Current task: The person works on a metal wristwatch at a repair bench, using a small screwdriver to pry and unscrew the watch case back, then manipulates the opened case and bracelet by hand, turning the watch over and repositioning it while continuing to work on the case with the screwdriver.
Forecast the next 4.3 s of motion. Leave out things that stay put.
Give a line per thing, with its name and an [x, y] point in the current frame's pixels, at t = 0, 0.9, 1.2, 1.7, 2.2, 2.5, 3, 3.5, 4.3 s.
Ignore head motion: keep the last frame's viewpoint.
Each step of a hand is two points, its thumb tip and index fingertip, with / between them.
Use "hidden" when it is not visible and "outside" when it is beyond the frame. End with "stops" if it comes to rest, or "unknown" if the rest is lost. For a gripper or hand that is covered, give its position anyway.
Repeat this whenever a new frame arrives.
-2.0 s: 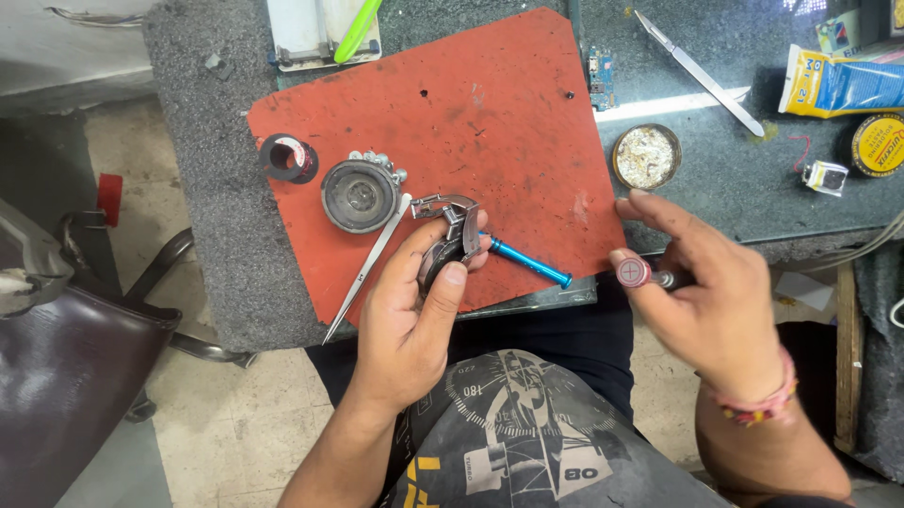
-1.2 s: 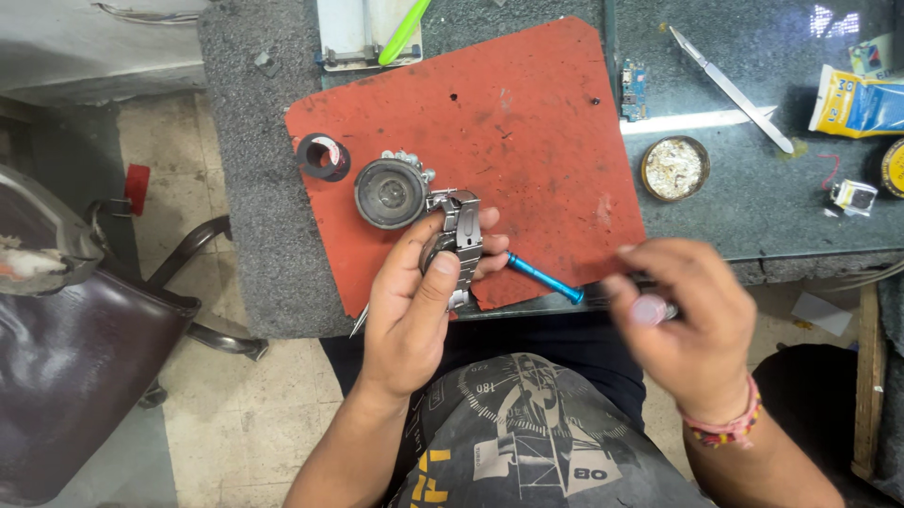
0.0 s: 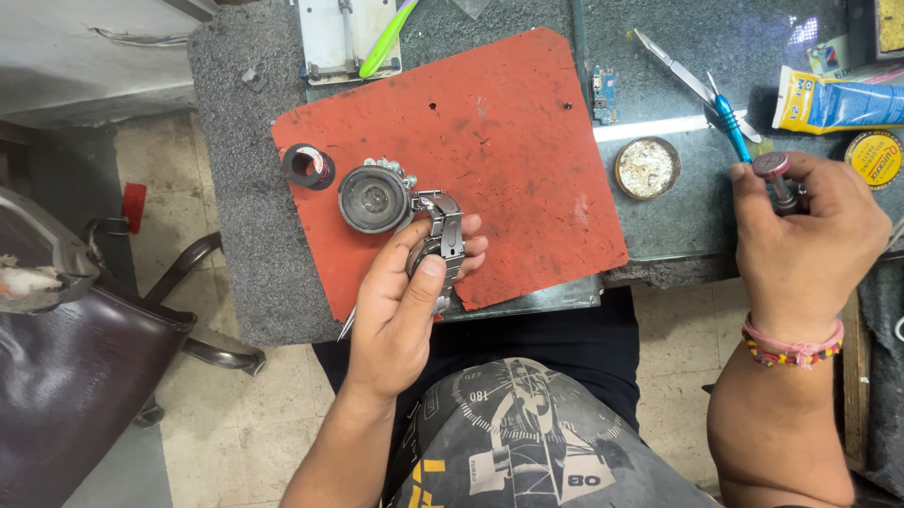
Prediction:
metal wristwatch: [438, 247] [442, 252] [440, 259] [439, 266] [482, 274] [489, 276] [490, 278] [507, 283] [538, 279]
grey screwdriver with red cap: [778, 183] [672, 243] [714, 230] [634, 292] [555, 322] [567, 325] [584, 305] [582, 298] [588, 287]
blue screwdriver: [730, 124] [710, 153] stops
left hand: [430, 259]/[453, 219] [447, 266]/[453, 210] [446, 266]/[455, 218] [435, 276]/[447, 218] [488, 306]/[483, 267] [499, 308]/[499, 272] [496, 305]/[487, 270] [485, 306]/[439, 235] [523, 294]/[525, 266]
right hand: [755, 191]/[774, 186] [629, 224]/[643, 222] [673, 215]/[696, 222] [587, 279]/[594, 272] [502, 319]/[507, 286] [514, 318]/[522, 292] [524, 304]/[525, 282] [529, 305]/[531, 271] [558, 291]/[549, 263]

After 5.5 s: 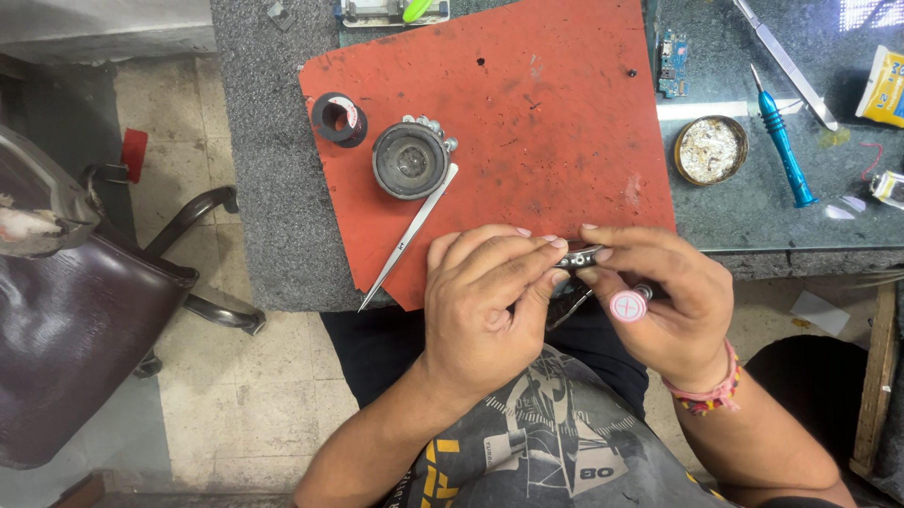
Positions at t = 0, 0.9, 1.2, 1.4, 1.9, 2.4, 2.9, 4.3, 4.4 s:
metal wristwatch: [579, 260] [579, 280] [583, 309] [582, 316] [586, 316] [588, 321] [580, 321] [559, 307] [562, 305]
grey screwdriver with red cap: [633, 301] [634, 342] [664, 348] [671, 349] [660, 341] [652, 349] [643, 353] [648, 337] [652, 330]
left hand: [560, 275]/[561, 244] [550, 314]/[564, 293] [554, 330]/[576, 327] [550, 332]/[572, 331] [554, 342]/[559, 329] [559, 348]/[558, 337] [554, 341]/[549, 334] [544, 321]/[543, 274] [540, 323]/[540, 273]
right hand: [585, 269]/[607, 254] [584, 312]/[614, 264] [594, 354]/[589, 266] [592, 359]/[590, 279] [590, 366]/[590, 272] [575, 357]/[584, 275] [575, 363]/[581, 278] [582, 318]/[586, 292] [584, 315]/[587, 289]

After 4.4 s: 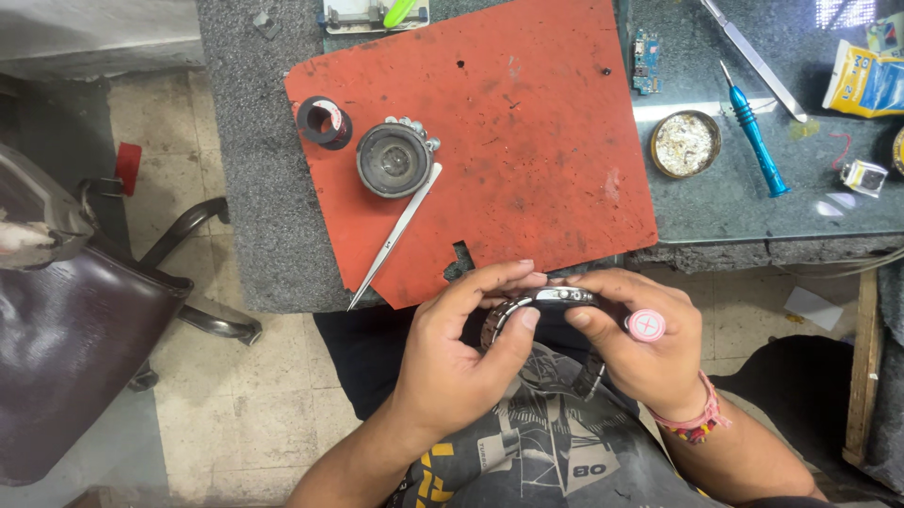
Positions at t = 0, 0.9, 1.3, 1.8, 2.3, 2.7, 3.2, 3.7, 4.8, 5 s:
metal wristwatch: [551, 301] [534, 342] [518, 333] [510, 317] [531, 330] [528, 341] [529, 338] [519, 331] [513, 301] [502, 293]
grey screwdriver with red cap: [640, 323] [617, 354] [662, 315] [614, 328] [632, 368] [634, 375] [643, 366] [635, 343] [781, 265] [866, 252]
red work mat: [473, 141] [473, 141] [462, 155] [450, 158] stops
steel tweezers: [397, 234] [397, 234] [376, 231] [352, 226] stops
round grey metal holder: [394, 158] [394, 158] [379, 156] [367, 155] stops
black wire spool: [325, 123] [325, 123] [311, 114] [300, 108] stops
left hand: [528, 318]/[528, 269] [526, 351]/[530, 318] [522, 354]/[514, 315] [513, 338]/[510, 300] [538, 344]/[542, 310] [560, 375]/[558, 320] [555, 357]/[559, 315] [545, 348]/[545, 314] [525, 318]/[532, 283] [512, 305]/[517, 269]
right hand: [573, 310]/[575, 284] [556, 350]/[558, 312] [592, 295]/[625, 239] [572, 305]/[587, 269] [562, 340]/[567, 306] [564, 347]/[562, 319] [564, 344]/[563, 317] [556, 345]/[554, 314] [731, 235]/[743, 224] [809, 223]/[845, 211]

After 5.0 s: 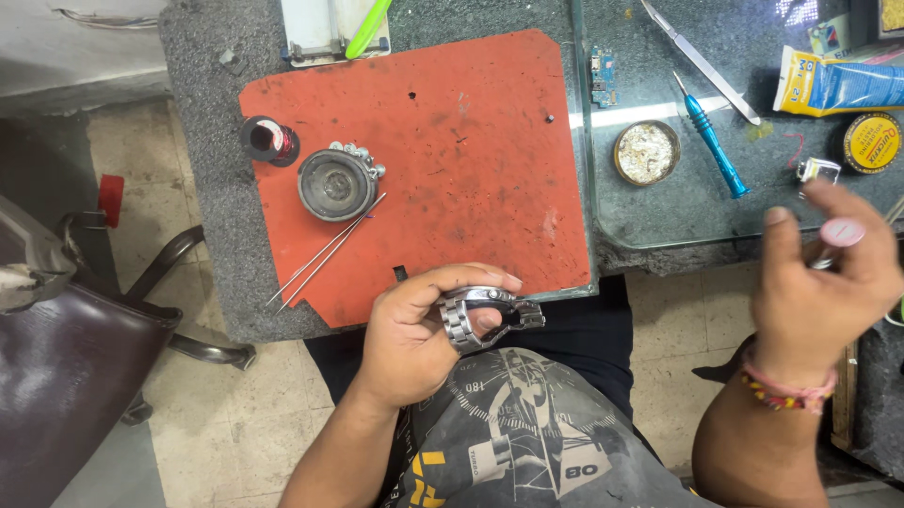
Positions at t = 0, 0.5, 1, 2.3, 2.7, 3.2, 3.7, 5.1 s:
metal wristwatch: [483, 306] [486, 309] [484, 307] [484, 310] [485, 311] [485, 309] [489, 312] [497, 326]
grey screwdriver with red cap: [832, 243] [896, 184] [855, 76] [846, 137] [796, 116] [692, 193] [634, 246] [668, 283]
open round tin of flux: [646, 152] [646, 152] [646, 152] [646, 152] [646, 152] [646, 152] [571, 216] [552, 243]
yellow and blue tube: [840, 85] [840, 85] [818, 53] hidden hidden hidden hidden hidden
small square part with red wire: [819, 172] [844, 140] hidden hidden hidden [820, 160] stops
left hand: [494, 317]/[497, 282] [496, 322]/[502, 288] [496, 317]/[501, 282] [503, 325]/[505, 286] [507, 328]/[508, 287] [507, 327]/[506, 284] [509, 330]/[509, 287] [523, 342]/[522, 305]
right hand: [777, 217]/[809, 205] [856, 146]/[864, 134] [819, 92]/[828, 86] [788, 134]/[807, 114] [760, 122]/[772, 104] [643, 196]/[693, 104] [578, 259]/[625, 155] [591, 269]/[641, 216]

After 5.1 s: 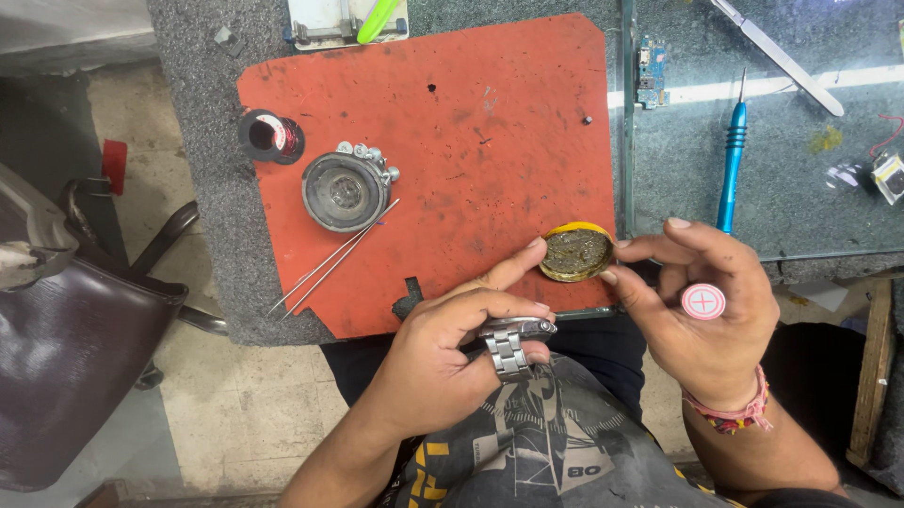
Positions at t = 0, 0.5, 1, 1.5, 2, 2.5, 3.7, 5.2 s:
metal wristwatch: [513, 337] [516, 330] [516, 331] [517, 337] [517, 329] [519, 325] [520, 318] [522, 313]
grey screwdriver with red cap: [699, 301] [694, 299] [664, 280] [663, 271] [652, 265] [648, 266] [758, 182] outside
open round tin of flux: [576, 253] [572, 248] [570, 241] [573, 243] [570, 240] [567, 236] stops
left hand: [540, 356]/[540, 317] [536, 348]/[546, 309] [538, 353]/[544, 313] [544, 362]/[546, 320] [537, 349]/[544, 312] [537, 342]/[547, 304] [538, 328]/[547, 293] [542, 320]/[551, 288]
right hand: [615, 277]/[676, 226] [613, 277]/[671, 227] [622, 253]/[647, 204] [618, 254]/[647, 201] [616, 249]/[629, 208] [612, 243]/[612, 222] [845, 151]/[748, 171] outside

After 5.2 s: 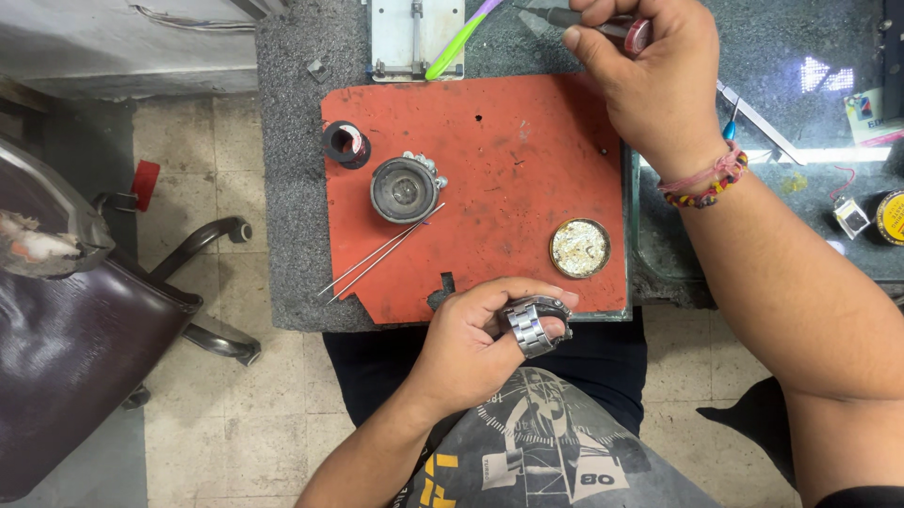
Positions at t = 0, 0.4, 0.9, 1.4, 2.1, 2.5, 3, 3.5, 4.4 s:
metal wristwatch: [535, 322] [533, 316] [547, 317] [549, 319] [550, 320] [552, 320] [552, 320] [551, 321] [540, 304]
grey screwdriver with red cap: [610, 30] [637, 119] [660, 252] [670, 266] [667, 273] [674, 277] [671, 275] [670, 277] [667, 344]
left hand: [554, 328]/[562, 300] [555, 325]/[557, 288] [560, 323]/[564, 276] [564, 325]/[568, 277] [563, 324]/[568, 274] [558, 324]/[570, 274] [565, 324]/[570, 274] [551, 324]/[571, 277] [553, 306]/[558, 270]
right hand: [576, 38]/[595, 33] [648, 108]/[684, 76] [669, 245]/[691, 211] [678, 263]/[709, 230] [676, 272]/[710, 245] [685, 273]/[722, 247] [678, 276]/[714, 247] [675, 275]/[709, 243] [651, 359]/[707, 324]

